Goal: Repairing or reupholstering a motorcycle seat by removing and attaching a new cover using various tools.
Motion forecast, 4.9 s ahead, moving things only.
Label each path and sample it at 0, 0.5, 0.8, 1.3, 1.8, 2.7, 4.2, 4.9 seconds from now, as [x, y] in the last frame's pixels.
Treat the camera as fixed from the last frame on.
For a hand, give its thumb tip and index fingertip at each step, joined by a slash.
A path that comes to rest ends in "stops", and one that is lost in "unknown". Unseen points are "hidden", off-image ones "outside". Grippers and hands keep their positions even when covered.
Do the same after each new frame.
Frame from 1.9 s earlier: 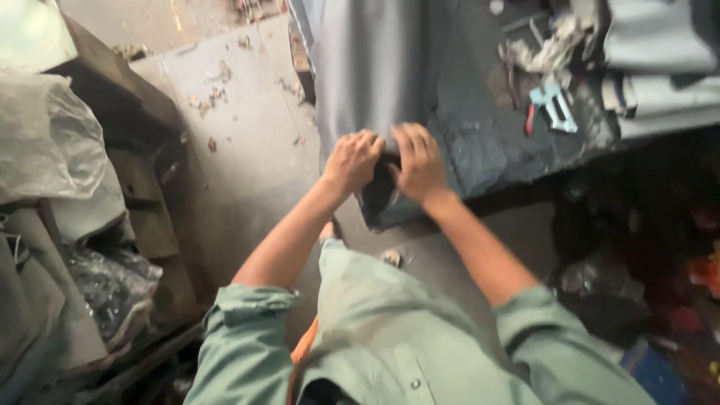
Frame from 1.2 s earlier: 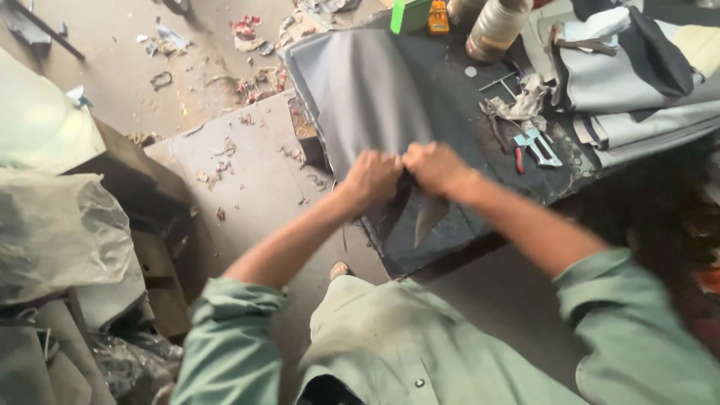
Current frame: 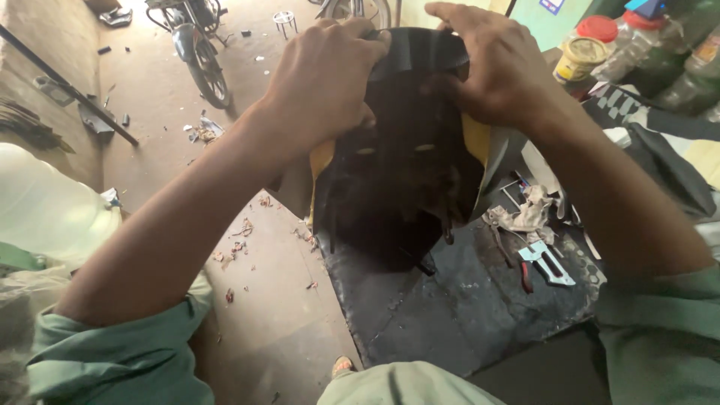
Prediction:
motorcycle seat with grey vinyl cover: [399, 152] [394, 146] [386, 138] [389, 134] [388, 141] [388, 197] [399, 247] [312, 244]
metal staple gun with red handle: [544, 264] [544, 264] [544, 264] [544, 264] [544, 264] [544, 264] [473, 276] [457, 314]
left hand: [369, 120]/[383, 35] [359, 114]/[377, 44] [355, 91]/[370, 55] [359, 87]/[364, 78] [359, 109]/[372, 97] [387, 184]/[377, 162] [415, 252]/[480, 208] [367, 205]/[369, 195]
right hand: [424, 83]/[437, 25] [427, 71]/[421, 48] [428, 70]/[420, 65] [421, 76]/[425, 70] [428, 101]/[419, 93] [632, 194]/[628, 207] [464, 332]/[458, 297] [406, 328]/[422, 285]

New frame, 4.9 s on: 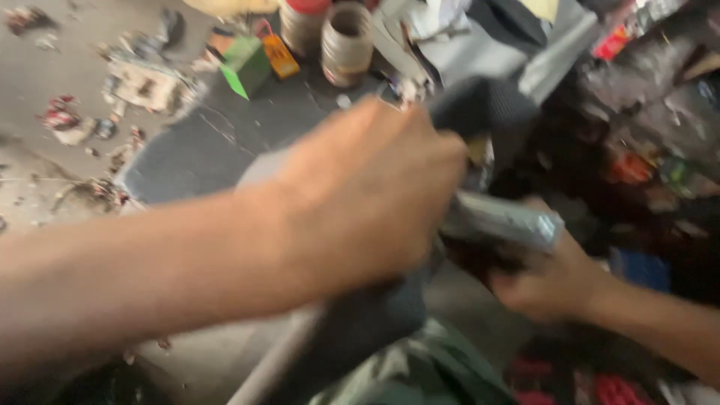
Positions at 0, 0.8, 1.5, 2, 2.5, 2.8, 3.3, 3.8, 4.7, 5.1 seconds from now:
motorcycle seat with grey vinyl cover: [377, 276] [417, 208] [441, 182] [453, 168] [392, 236] [403, 246] [395, 253] [407, 260] [352, 261] [338, 258]
metal staple gun with red handle: [501, 228] [473, 219] [443, 177] stops
left hand: [396, 206]/[384, 196] [404, 219]/[410, 186] unknown
right hand: [475, 270]/[459, 228] [480, 229]/[485, 231] [401, 205]/[400, 196] [485, 147]/[490, 138] [546, 304]/[528, 313] [519, 297]/[513, 302] [522, 327]/[518, 322] [557, 347]/[567, 354] [331, 239]/[333, 203] [332, 342]/[327, 302]

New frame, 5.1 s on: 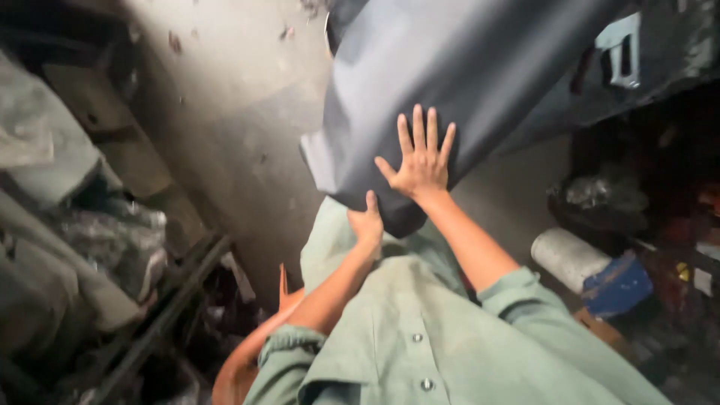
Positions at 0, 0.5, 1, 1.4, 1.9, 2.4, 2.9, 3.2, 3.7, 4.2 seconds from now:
motorcycle seat with grey vinyl cover: [444, 73] [478, 73] [496, 67] [513, 46] [525, 43] [527, 29] [523, 33] [504, 51] [492, 70] outside
left hand: [373, 197]/[362, 197] [389, 207]/[381, 217] [406, 193]/[389, 170] [492, 134]/[512, 94] [484, 133]/[508, 98] [513, 69]/[525, 24] [515, 53]/outside [480, 52]/outside [480, 46]/outside outside
right hand: [379, 163]/[404, 119] [409, 161]/[456, 128] [418, 161]/[460, 129] [416, 173]/[450, 142] [499, 126]/[515, 110] [496, 90]/[534, 65] [558, 61]/[604, 82] [546, 71]/[578, 79] [558, 70]/[567, 59] outside

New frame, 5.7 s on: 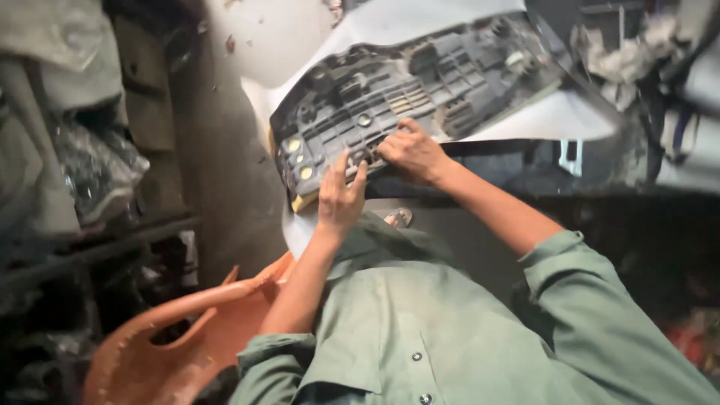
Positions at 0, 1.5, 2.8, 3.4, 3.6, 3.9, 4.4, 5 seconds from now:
motorcycle seat with grey vinyl cover: [411, 101] [360, 31] [459, 156] [469, 156] [464, 160] [454, 156] [441, 162] [457, 160]
metal staple gun with red handle: [570, 156] [570, 156] [570, 156] [570, 156] [632, 186] [589, 238] [442, 211] [442, 210]
left hand: [360, 176]/[363, 159] [296, 70]/[298, 54] [449, 231]/[443, 217] [431, 228]/[435, 211] [430, 228]/[434, 213] [428, 230]/[432, 214] [424, 223]/[424, 211] [435, 229]/[433, 228]
right hand: [389, 155]/[388, 154] [379, 82]/[387, 65] [446, 216]/[454, 204] [563, 218]/[584, 208] [610, 188]/[623, 186] [577, 238]/[581, 235] [456, 235]/[465, 239] [461, 235]/[473, 230]

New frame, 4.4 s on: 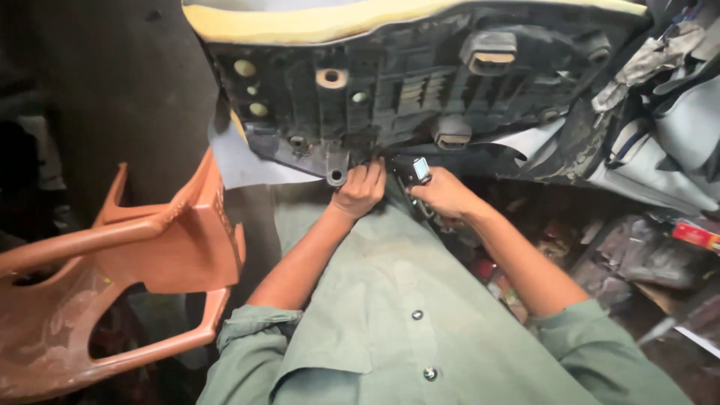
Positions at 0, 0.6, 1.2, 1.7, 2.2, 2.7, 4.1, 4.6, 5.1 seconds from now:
motorcycle seat with grey vinyl cover: [411, 90] [431, 92] [422, 65] [427, 79] outside [352, 54] outside outside outside
metal staple gun with red handle: [416, 180] [419, 172] [585, 172] [596, 116] stops
left hand: [374, 169]/[376, 155] [385, 177]/[382, 176] [363, 167]/[369, 152] [357, 235]/[352, 212] [314, 87]/[326, 1] [429, 128]/[430, 76] [399, 109]/[387, 103] outside outside
right hand: [411, 192]/[420, 197] [415, 191]/[428, 183] [525, 188]/[543, 183] [417, 172]/[401, 153] outside/[696, 36] [448, 172]/[437, 165] [460, 106]/[487, 80] outside outside

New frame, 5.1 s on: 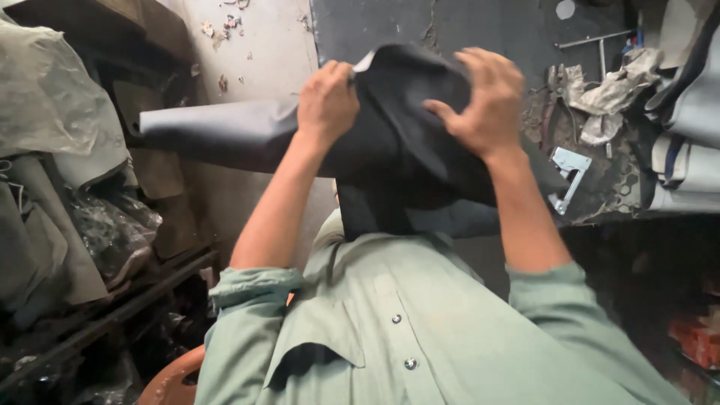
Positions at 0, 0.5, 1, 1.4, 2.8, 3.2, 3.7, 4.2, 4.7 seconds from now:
motorcycle seat with grey vinyl cover: [360, 135] [369, 153] [385, 179] [372, 173] [358, 192] [371, 177] [376, 183] [362, 178] [385, 186]
left hand: [351, 83]/[350, 79] [351, 84]/[347, 86] [363, 117]/[355, 120] [360, 120]/[354, 124] [378, 135]/[370, 144] [393, 203]/[390, 198] [414, 237]/[408, 231] [403, 243]/[405, 228] [412, 242]/[421, 230]
right hand: [429, 107]/[466, 65] [527, 165]/[549, 166] [391, 195]/[398, 174] [358, 211]/[358, 173] [386, 151]/[389, 115] [417, 201]/[417, 192] [427, 236]/[432, 231] [416, 223]/[428, 218] [573, 197]/[574, 202]

